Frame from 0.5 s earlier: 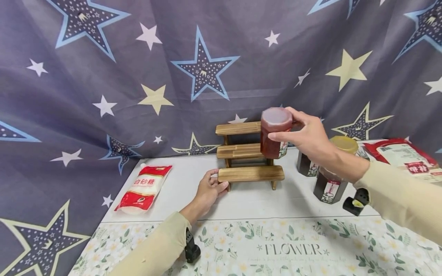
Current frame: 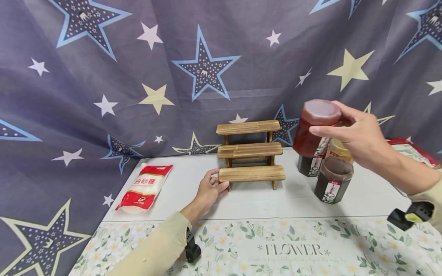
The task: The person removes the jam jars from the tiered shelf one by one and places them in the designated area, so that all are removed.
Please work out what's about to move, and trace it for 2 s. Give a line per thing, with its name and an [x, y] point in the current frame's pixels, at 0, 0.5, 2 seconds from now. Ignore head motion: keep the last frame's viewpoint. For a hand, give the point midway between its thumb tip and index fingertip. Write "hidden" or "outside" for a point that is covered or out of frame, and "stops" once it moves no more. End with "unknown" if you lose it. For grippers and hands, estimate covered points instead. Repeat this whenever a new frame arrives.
red jam jar: [316, 128] [362, 127] [364, 180]
right hand: [314, 116] [359, 118] [365, 169]

